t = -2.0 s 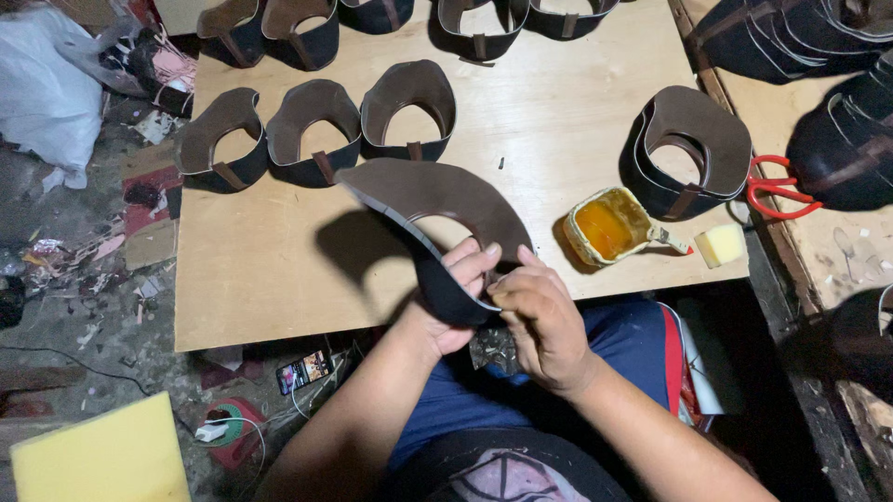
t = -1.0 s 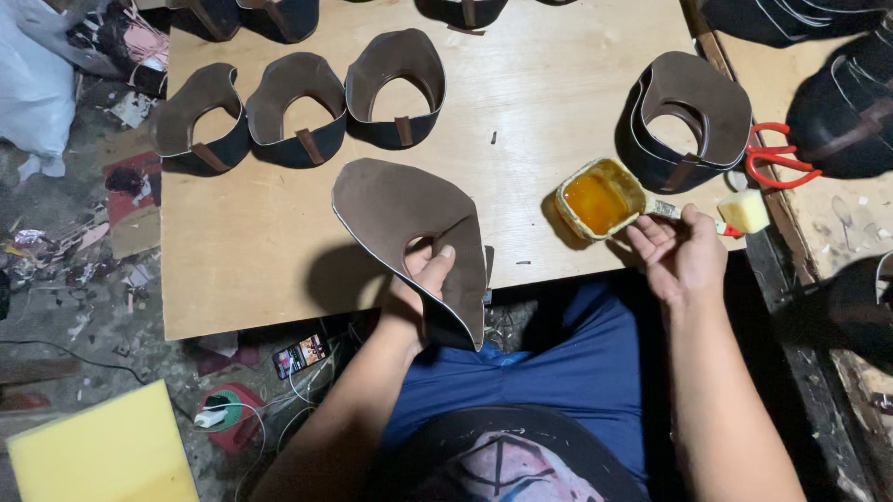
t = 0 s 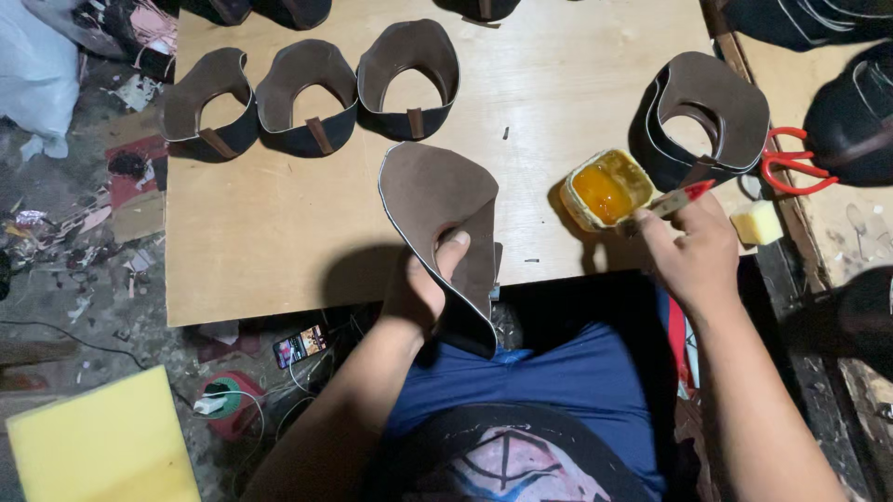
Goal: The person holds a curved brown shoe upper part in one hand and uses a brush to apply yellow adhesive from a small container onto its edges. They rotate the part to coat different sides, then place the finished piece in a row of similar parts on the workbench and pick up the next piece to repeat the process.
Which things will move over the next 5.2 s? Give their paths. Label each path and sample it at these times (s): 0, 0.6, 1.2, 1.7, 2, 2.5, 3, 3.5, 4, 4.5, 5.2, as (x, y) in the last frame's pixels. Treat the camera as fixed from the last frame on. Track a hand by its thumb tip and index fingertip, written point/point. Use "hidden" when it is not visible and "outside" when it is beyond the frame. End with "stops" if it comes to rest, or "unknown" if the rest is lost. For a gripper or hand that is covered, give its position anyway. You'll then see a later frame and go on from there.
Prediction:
black shoe upper with brown lining: (442, 230) (472, 232) (488, 279) (493, 308) (482, 298) (494, 257) (475, 205) (497, 237) (492, 239) (509, 268) (501, 261)
cream brush with red tip: (670, 204) (586, 248) (568, 278) (559, 302) (567, 283) (601, 231) (580, 259) (637, 181) (658, 212) (646, 248) (668, 282)
left hand: (462, 238)/(466, 219) (485, 240)/(494, 223) (487, 266)/(492, 240) (476, 234)/(488, 222) (472, 242)/(497, 232) (515, 299)/(518, 301) (450, 195)/(495, 210) (504, 247)/(506, 236) (501, 249)/(498, 258) (522, 260)/(510, 286) (507, 254)/(504, 281)
right hand: (642, 216)/(654, 215) (556, 255)/(561, 237) (538, 279)/(541, 264) (527, 301)/(530, 284) (535, 279)/(539, 263) (558, 264)/(586, 198) (523, 278)/(576, 229) (620, 191)/(631, 178) (638, 211)/(645, 204) (619, 260)/(622, 239) (628, 280)/(633, 273)

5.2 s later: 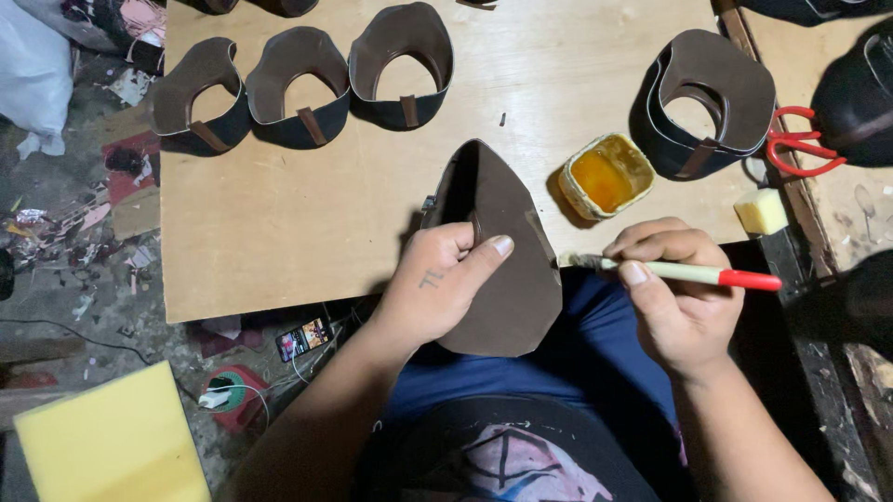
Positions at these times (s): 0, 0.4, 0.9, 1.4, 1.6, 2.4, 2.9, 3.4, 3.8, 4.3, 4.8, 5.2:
black shoe upper with brown lining: (500, 251) (485, 240) (468, 225) (427, 225) (441, 233) (475, 259) (468, 261) (457, 255) (459, 252) (488, 269) (447, 232) (439, 232)
cream brush with red tip: (670, 271) (644, 287) (664, 289) (638, 167) (661, 189) (696, 223) (686, 255) (643, 282) (656, 275) (660, 251) (629, 174) (645, 208)
left hand: (505, 244)/(503, 272) (487, 227)/(507, 235) (463, 208)/(477, 194) (479, 228)/(479, 200) (476, 233)/(494, 217) (507, 280)/(533, 256) (502, 273)/(526, 249) (506, 269)/(522, 254) (503, 264)/(519, 244) (508, 291)/(533, 261) (490, 264)/(501, 229) (479, 234)/(493, 224)
right hand: (629, 268)/(634, 261) (604, 289)/(607, 280) (630, 282)/(633, 272) (616, 180)/(631, 170) (643, 195)/(650, 183) (649, 225)/(656, 214) (640, 261)/(645, 251) (605, 276)/(612, 262) (612, 272)/(618, 259) (621, 246)/(623, 234) (607, 182)/(622, 164) (625, 211)/(626, 211)

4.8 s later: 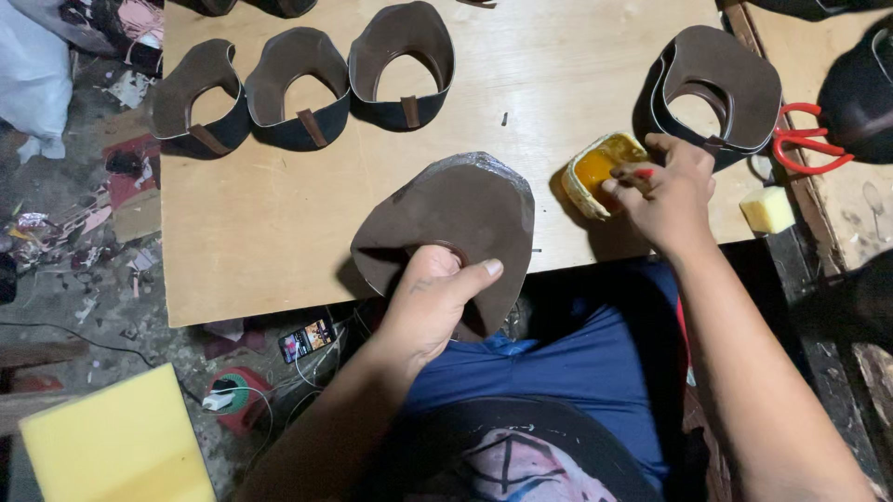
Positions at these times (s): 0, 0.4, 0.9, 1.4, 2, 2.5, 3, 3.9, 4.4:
black shoe upper with brown lining: (449, 234) (440, 235) (454, 235) (461, 238) (445, 229) (471, 226) (452, 243) (436, 243) (450, 229)
cream brush with red tip: (632, 173) (650, 208) (647, 250) (632, 266) (616, 294) (609, 232) (616, 236) (562, 263) (667, 203)
left hand: (493, 267)/(503, 231) (481, 237)/(495, 225) (498, 240)/(514, 232) (515, 263)/(526, 236) (494, 243)/(506, 222) (502, 234)/(508, 244) (525, 260)/(544, 241) (484, 232)/(497, 242) (506, 261)/(507, 243)
right hand: (610, 181)/(626, 163) (629, 211)/(629, 211) (606, 250)/(609, 232) (593, 269)/(593, 254) (586, 295)/(585, 278) (555, 275)/(600, 215) (565, 281)/(611, 220) (530, 324)/(558, 234) (640, 210)/(645, 183)

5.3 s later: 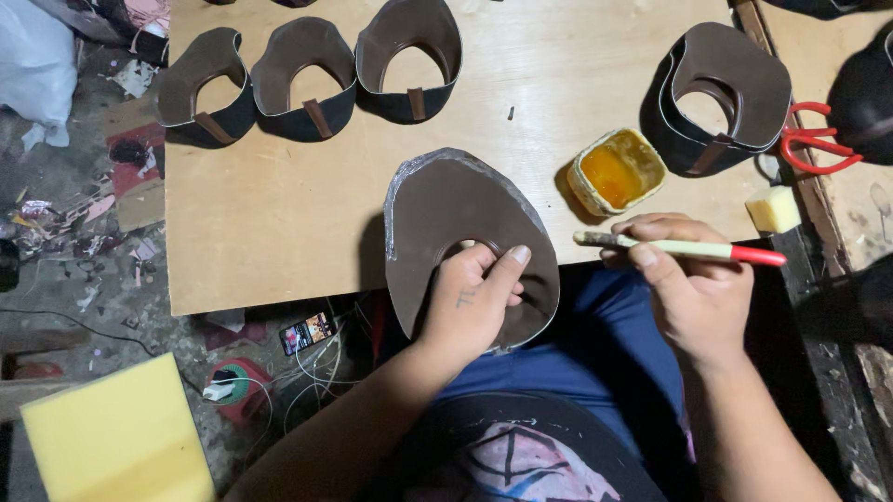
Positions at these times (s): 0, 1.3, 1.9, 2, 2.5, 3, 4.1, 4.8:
black shoe upper with brown lining: (467, 234) (474, 219) (450, 224) (442, 226) (448, 234) (456, 249) (448, 255) (480, 259)
cream brush with red tip: (678, 248) (661, 280) (631, 290) (646, 298) (617, 257) (639, 290) (608, 313) (592, 251)
left hand: (523, 252)/(527, 274) (537, 279)/(531, 243) (522, 249)/(506, 250) (508, 240)/(494, 241) (521, 250)/(528, 257) (514, 246)/(529, 260) (492, 223)/(497, 240) (496, 227)/(509, 237)
right hand: (643, 255)/(643, 235) (618, 285)/(622, 272) (595, 287)/(601, 274) (597, 286)/(603, 274) (575, 283)/(603, 241) (625, 296)/(606, 267) (578, 310)/(572, 294) (544, 287)/(593, 228)

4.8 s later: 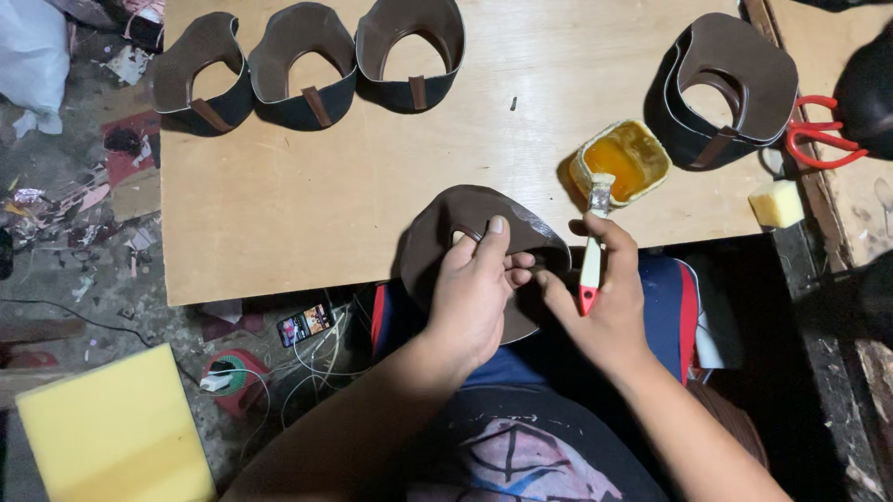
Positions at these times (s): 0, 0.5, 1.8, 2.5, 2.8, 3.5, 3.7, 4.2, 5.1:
black shoe upper with brown lining: (481, 251) (504, 234) (455, 258) (416, 248) (419, 231) (432, 258) (435, 257) (500, 277) (452, 284)
cream brush with red tip: (594, 244) (625, 211) (672, 137) (667, 202) (613, 226) (590, 259) (592, 259) (629, 248) (662, 218)
left hand: (497, 219)/(511, 229) (530, 405)/(565, 413) (445, 214)/(439, 182) (462, 262)/(473, 230) (475, 266)/(488, 236) (480, 279)/(496, 249) (482, 279)/(498, 248) (471, 251)/(484, 213) (465, 238)/(468, 215)
right hand: (545, 280)/(596, 221) (575, 251)/(619, 183) (647, 145)/(647, 127) (643, 208)/(631, 199) (589, 237)/(587, 214) (557, 253)/(558, 241) (553, 249)/(559, 237) (581, 247)/(584, 233) (626, 224)/(622, 211)

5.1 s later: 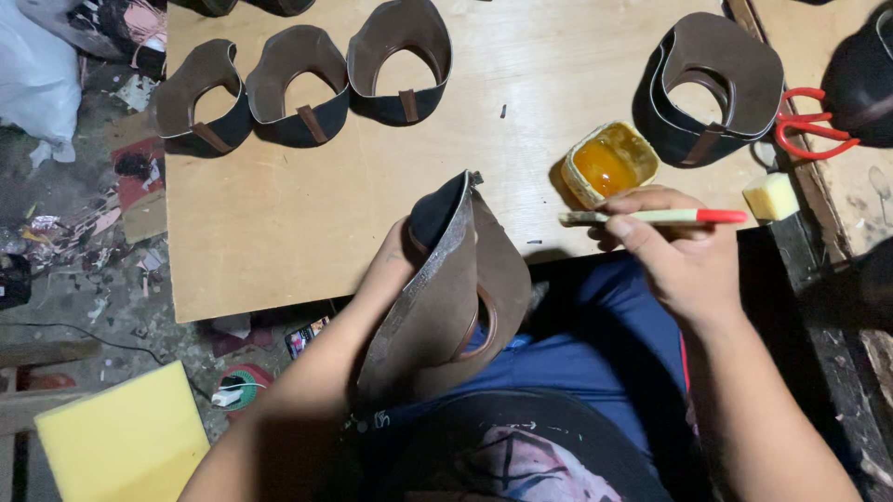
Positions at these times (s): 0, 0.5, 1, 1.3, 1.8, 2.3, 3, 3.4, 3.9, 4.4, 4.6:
black shoe upper with brown lining: (449, 290) (460, 306) (465, 301) (467, 306) (468, 311) (474, 306) (483, 235) (458, 228) (435, 226) stops
cream brush with red tip: (652, 216) (605, 242) (593, 257) (596, 253) (600, 256) (570, 228) (607, 206) (656, 193) (654, 164) (591, 255) (596, 264)
left hand: (460, 244)/(462, 221) (481, 248)/(488, 231) (468, 245)/(465, 225) (485, 265)/(493, 231) (486, 273)/(485, 226) (480, 233)/(493, 228) (491, 267)/(498, 236) (495, 245)/(494, 211) (491, 258)/(487, 237) (498, 246)/(494, 228) (496, 247)/(492, 229)
right hand: (617, 224)/(613, 211) (569, 252)/(567, 235) (548, 260)/(547, 249) (558, 261)/(556, 251) (565, 264)/(564, 252) (539, 292)/(555, 207) (539, 263)/(603, 176) (630, 199)/(639, 165) (633, 172)/(638, 156) (562, 267)/(562, 250) (558, 264)/(564, 249)

